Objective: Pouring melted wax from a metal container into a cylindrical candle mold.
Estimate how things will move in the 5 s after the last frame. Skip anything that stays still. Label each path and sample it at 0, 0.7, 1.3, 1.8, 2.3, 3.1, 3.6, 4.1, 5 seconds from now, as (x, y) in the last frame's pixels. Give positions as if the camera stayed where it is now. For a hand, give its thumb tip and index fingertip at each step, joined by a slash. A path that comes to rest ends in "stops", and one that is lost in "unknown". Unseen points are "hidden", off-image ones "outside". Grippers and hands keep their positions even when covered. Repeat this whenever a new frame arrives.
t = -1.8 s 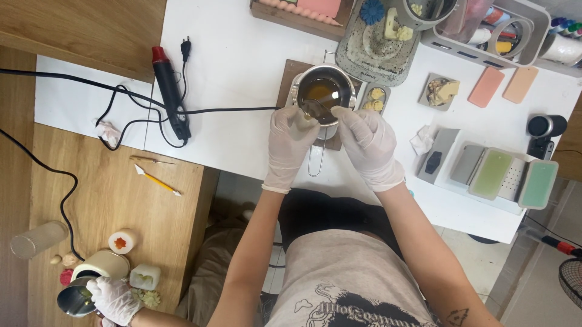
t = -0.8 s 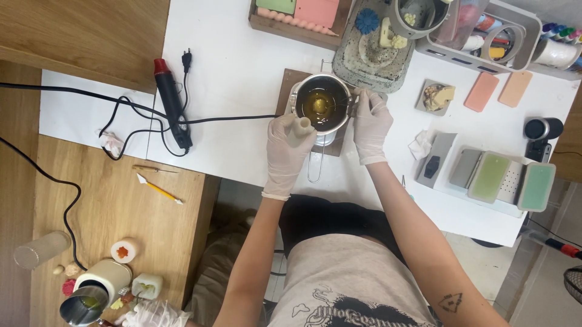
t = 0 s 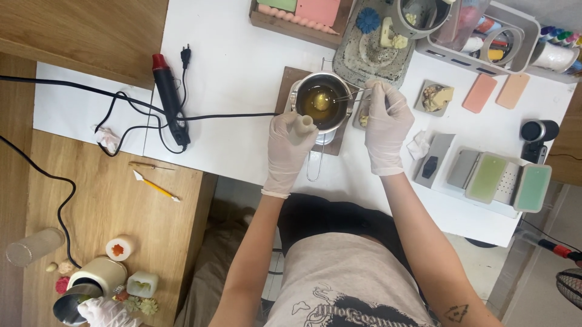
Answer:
metal spoon: (339, 99) (328, 109) (325, 114) (339, 101) (333, 102) (338, 98) (329, 108) (325, 111) (337, 101)
right hand: (377, 87)/(368, 84) (357, 104)/(354, 97) (345, 116)/(341, 108) (363, 94)/(358, 90) (359, 93)/(351, 92) (373, 86)/(364, 83) (362, 97)/(355, 93) (347, 112)/(343, 105) (358, 95)/(353, 90)

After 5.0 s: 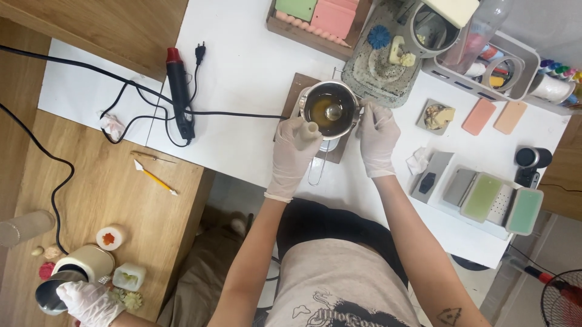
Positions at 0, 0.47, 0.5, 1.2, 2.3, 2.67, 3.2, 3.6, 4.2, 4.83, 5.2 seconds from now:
metal spoon: (345, 111) (339, 113) (339, 113) (344, 111) (332, 125) (341, 116) (342, 109) (339, 115) (347, 112) (340, 118) (336, 121)
right hand: (366, 106)/(361, 102) (369, 104)/(360, 104) (370, 104)/(361, 105) (382, 101)/(376, 97) (353, 130)/(348, 121) (374, 110)/(369, 105) (360, 110)/(357, 102) (367, 108)/(358, 107) (382, 103)/(373, 100) (371, 114)/(367, 108) (358, 125)/(357, 115)

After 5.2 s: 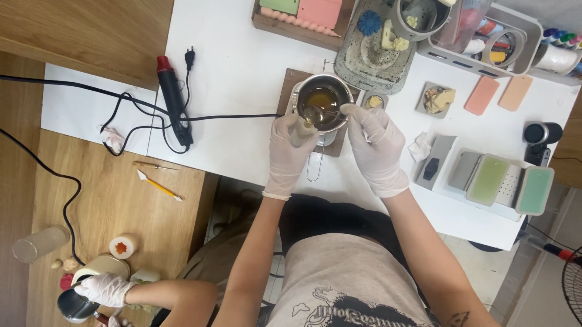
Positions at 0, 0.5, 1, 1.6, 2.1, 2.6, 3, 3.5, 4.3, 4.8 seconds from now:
translucent cylindrical candle mold: (304, 130) (303, 130) (297, 128) (305, 130) (305, 129) (304, 132) (303, 133) (303, 133) (297, 159) (299, 153)
metal spoon: (327, 114) (338, 107) (347, 96) (339, 104) (344, 101) (337, 111) (330, 114) (339, 108) (336, 110) (334, 111)
left hand: (317, 135)/(300, 120) (316, 135)/(299, 118) (308, 135)/(289, 118) (318, 135)/(300, 118) (318, 135)/(301, 118) (318, 136)/(301, 118) (317, 137)/(301, 119) (318, 137)/(301, 120) (309, 163)/(293, 142) (313, 156)/(295, 136)
right hand: (350, 115)/(348, 105) (376, 95)/(367, 92) (364, 91)/(363, 85) (363, 94)/(356, 92) (376, 88)/(369, 86) (365, 101)/(360, 95) (352, 114)/(349, 104) (370, 99)/(363, 93) (357, 103)/(354, 98) (363, 100)/(354, 99)

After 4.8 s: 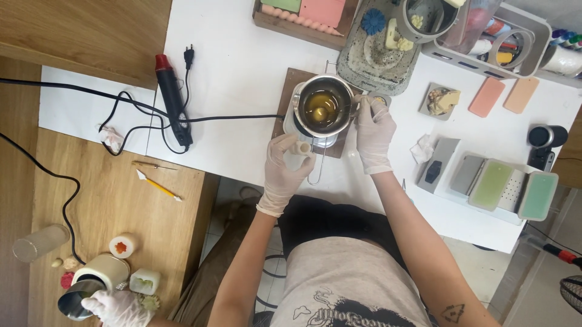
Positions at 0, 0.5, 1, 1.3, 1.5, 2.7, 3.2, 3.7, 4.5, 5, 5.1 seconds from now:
translucent cylindrical candle mold: (298, 153) (305, 133) stops
metal spoon: (334, 111) (342, 101) (334, 114) (334, 116) (331, 121) (335, 107) (343, 102) (341, 111) (332, 119) (343, 107) (348, 98)
left hand: (312, 157)/(295, 136) (318, 138)/(301, 119) stops
right hand: (363, 100)/(355, 99) (380, 89)/(373, 85) (370, 108)/(368, 105) (359, 121)/(356, 114) (356, 126)/(351, 118) (362, 94)/(353, 94) (378, 92)/(371, 88) (380, 103)/(372, 98) (360, 125)/(357, 118) (383, 101)/(377, 95) (382, 95)/(376, 90)

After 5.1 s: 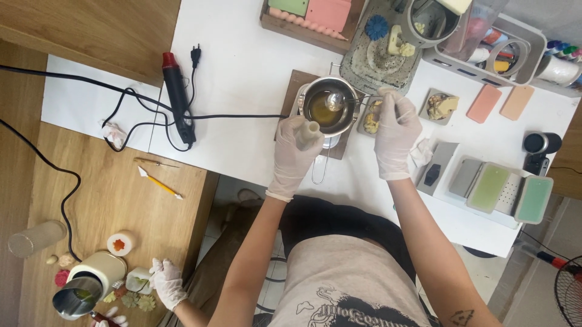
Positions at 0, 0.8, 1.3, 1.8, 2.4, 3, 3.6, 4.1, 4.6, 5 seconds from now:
metal spoon: (351, 100) (341, 107) (351, 100) (344, 113) (335, 123) (349, 106) (341, 110) (344, 109) (350, 108) (344, 116)
right hand: (386, 98)/(380, 93) (368, 99)/(359, 100) (388, 95)/(381, 90) (378, 107)/(374, 101) (358, 129)/(355, 122) (382, 104)/(377, 98) (363, 101)/(359, 96) (373, 100)/(365, 98) (388, 98)/(381, 94) (379, 107)/(373, 101)

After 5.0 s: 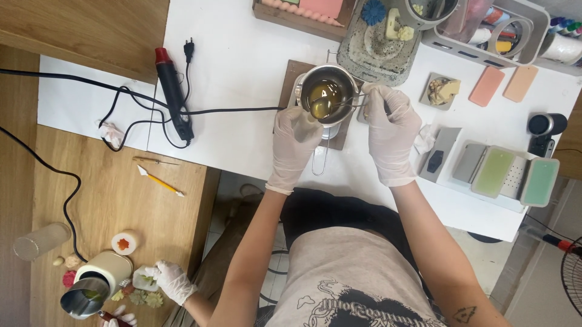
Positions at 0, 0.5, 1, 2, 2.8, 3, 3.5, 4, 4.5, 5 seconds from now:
metal spoon: (338, 104) (332, 110) (344, 95) (336, 101) (337, 103) (333, 105) (328, 113) (345, 93) (335, 100) (341, 96)
right hand: (374, 93)/(367, 88) (352, 114)/(347, 104) (379, 86)/(374, 80) (364, 90)/(357, 88) (373, 93)/(367, 88) (364, 100)/(359, 92) (350, 115)/(345, 105) (374, 85)/(370, 80) (360, 94)/(356, 90) (372, 90)/(365, 87)

